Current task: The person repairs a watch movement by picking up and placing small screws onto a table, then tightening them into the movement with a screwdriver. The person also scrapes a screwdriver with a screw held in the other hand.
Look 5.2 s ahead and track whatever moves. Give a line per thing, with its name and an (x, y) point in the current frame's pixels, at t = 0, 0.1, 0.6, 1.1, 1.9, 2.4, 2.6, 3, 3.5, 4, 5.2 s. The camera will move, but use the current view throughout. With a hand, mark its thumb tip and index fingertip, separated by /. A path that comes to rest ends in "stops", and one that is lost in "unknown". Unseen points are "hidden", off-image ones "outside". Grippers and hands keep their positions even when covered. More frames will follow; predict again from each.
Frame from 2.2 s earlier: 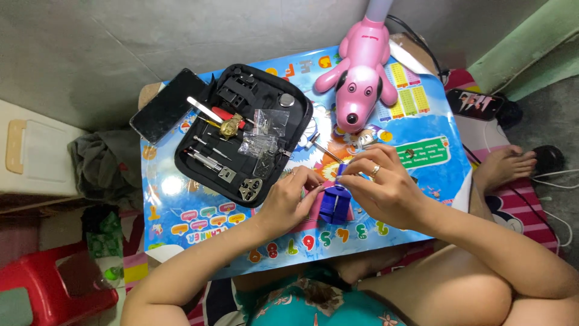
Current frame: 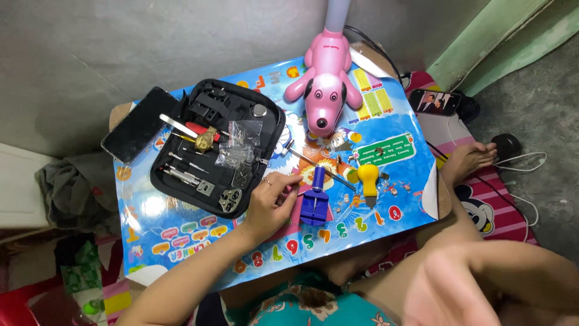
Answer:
blue watch link remover: (315, 202) (315, 202) (315, 202) (315, 202) (315, 202) (315, 202) (315, 202) (310, 213) (301, 206) (298, 198) (313, 185)
thin metal pin punch: (302, 193) (302, 194) (302, 190) (300, 189) (296, 180) (283, 182) (271, 178) (284, 181) (300, 185) (300, 200) (297, 176)
left hand: (296, 187)/(301, 179) (297, 186)/(301, 178) (299, 187)/(296, 175) (299, 189)/(297, 184) (292, 181)/(289, 172) (282, 185)/(276, 179) (268, 183)/(265, 177) (284, 185)/(282, 177) (300, 189)/(298, 173) (296, 194)/(299, 186) (296, 178)/(295, 176)

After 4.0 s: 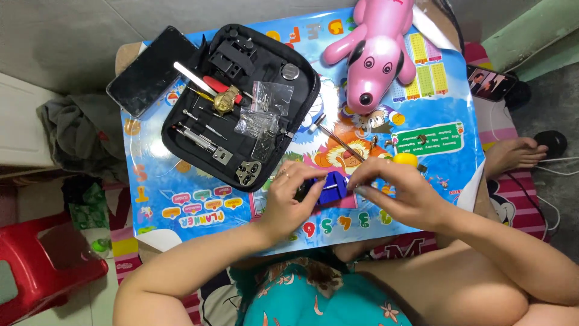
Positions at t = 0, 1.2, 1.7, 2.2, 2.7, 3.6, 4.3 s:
blue watch link remover: (327, 187) (342, 169) stops
thin metal pin punch: (327, 187) (327, 160) (327, 159) (325, 158) (324, 160) (330, 161) (331, 164)
left hand: (323, 180)/(329, 172) (325, 161)/(324, 158) (324, 161)/(325, 158) (324, 162)/(324, 158) (328, 164)/(325, 161) (330, 163)/(330, 160) (331, 167)/(329, 165)
right hand: (358, 194)/(345, 188) (341, 157)/(335, 151) (341, 157)/(335, 150) (336, 157)/(329, 152) (335, 160)/(325, 158) (339, 163)/(329, 161) (338, 167)/(329, 164)

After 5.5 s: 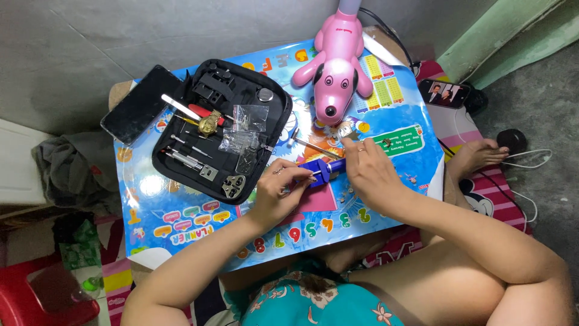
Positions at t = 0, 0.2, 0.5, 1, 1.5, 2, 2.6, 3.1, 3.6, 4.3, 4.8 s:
small watchmaker's hammer: (322, 150) (329, 143) (319, 146) (355, 189) (380, 160) (319, 158) (322, 160) (317, 157) (297, 178) (293, 183) (291, 184)
right hand: (360, 166)/(346, 141) (367, 150)/(356, 134) (348, 157)/(342, 148) (379, 209)/(374, 204) (392, 185)/(385, 179) (327, 174)/(319, 167) (336, 174)/(330, 171) (327, 175)/(318, 170) (318, 179)/(312, 175) (312, 181)/(311, 175) (311, 182)/(309, 175)

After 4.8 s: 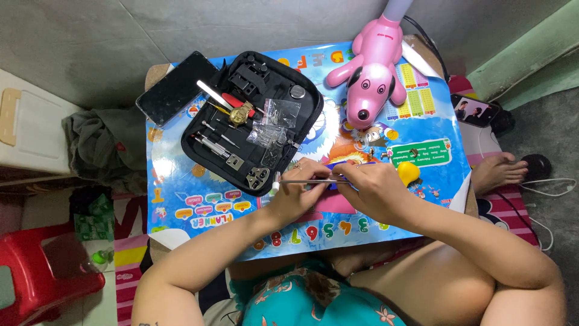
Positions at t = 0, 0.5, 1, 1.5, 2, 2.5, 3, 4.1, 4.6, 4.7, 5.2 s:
blue watch link remover: (337, 175) (343, 181) (341, 180) (343, 180) (346, 178) (350, 178) (355, 179) (348, 194) (350, 187) stops
small watchmaker's hammer: (313, 182) (313, 183) (329, 169) (332, 167) (344, 155) (342, 151) (343, 151) (349, 153) (329, 165) (328, 166) (319, 171)
right hand: (336, 182)/(335, 175) (337, 182)/(333, 174) (350, 179)/(339, 169) (350, 174)/(341, 169) (358, 166)/(351, 161) (355, 163)/(349, 162) (356, 164)/(350, 162) (356, 168)/(352, 164) (343, 172)/(338, 167) (342, 172)/(337, 168) (337, 174)/(333, 174)

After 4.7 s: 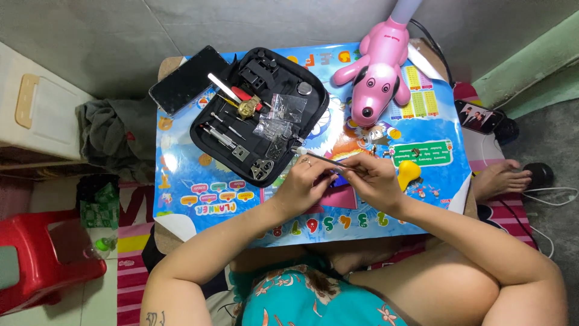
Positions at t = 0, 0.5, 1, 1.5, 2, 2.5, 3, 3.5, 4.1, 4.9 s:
small watchmaker's hammer: (331, 161) (322, 166) (319, 170) (322, 173) (330, 171) (329, 170) (328, 178) (372, 171) (386, 186) (391, 195)
right hand: (345, 167)/(340, 163) (340, 170)/(336, 170) (336, 172)/(334, 171) (346, 174)/(344, 174) (350, 170)/(346, 171) (347, 166)/(344, 169) (350, 177)/(344, 175) (391, 181)/(383, 176) (411, 208)/(408, 199) (408, 210)/(403, 205)

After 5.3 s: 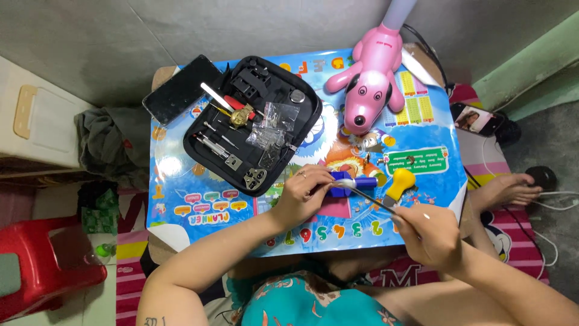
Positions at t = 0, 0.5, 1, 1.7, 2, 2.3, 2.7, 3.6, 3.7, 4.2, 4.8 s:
small watchmaker's hammer: (374, 200) (363, 174) (363, 195) (375, 192) (392, 202) (373, 192) (378, 170) (321, 163) stops
thin metal pin punch: (336, 183) (338, 182) (335, 182) (337, 182) (336, 184) (335, 181) (338, 183) (346, 183) (355, 180) (364, 179) (359, 190)
left hand: (332, 184)/(333, 181) (335, 181)/(333, 182) (331, 182)/(331, 180) (334, 185)/(332, 183) (334, 180)/(330, 182) (333, 180)/(330, 181) (334, 179)/(331, 180) (341, 189)/(340, 174) (346, 188)/(345, 171) (344, 185)/(356, 159) (350, 190)/(359, 161)
right hand: (395, 219)/(391, 210) (363, 191)/(360, 169) (393, 215)/(389, 208) (402, 215)/(398, 207) (400, 210)/(393, 213) (398, 205)/(390, 207) (386, 173)/(381, 178) (361, 180)/(354, 174) (364, 179)/(360, 172) (382, 183)/(377, 177) (378, 190)/(365, 186)

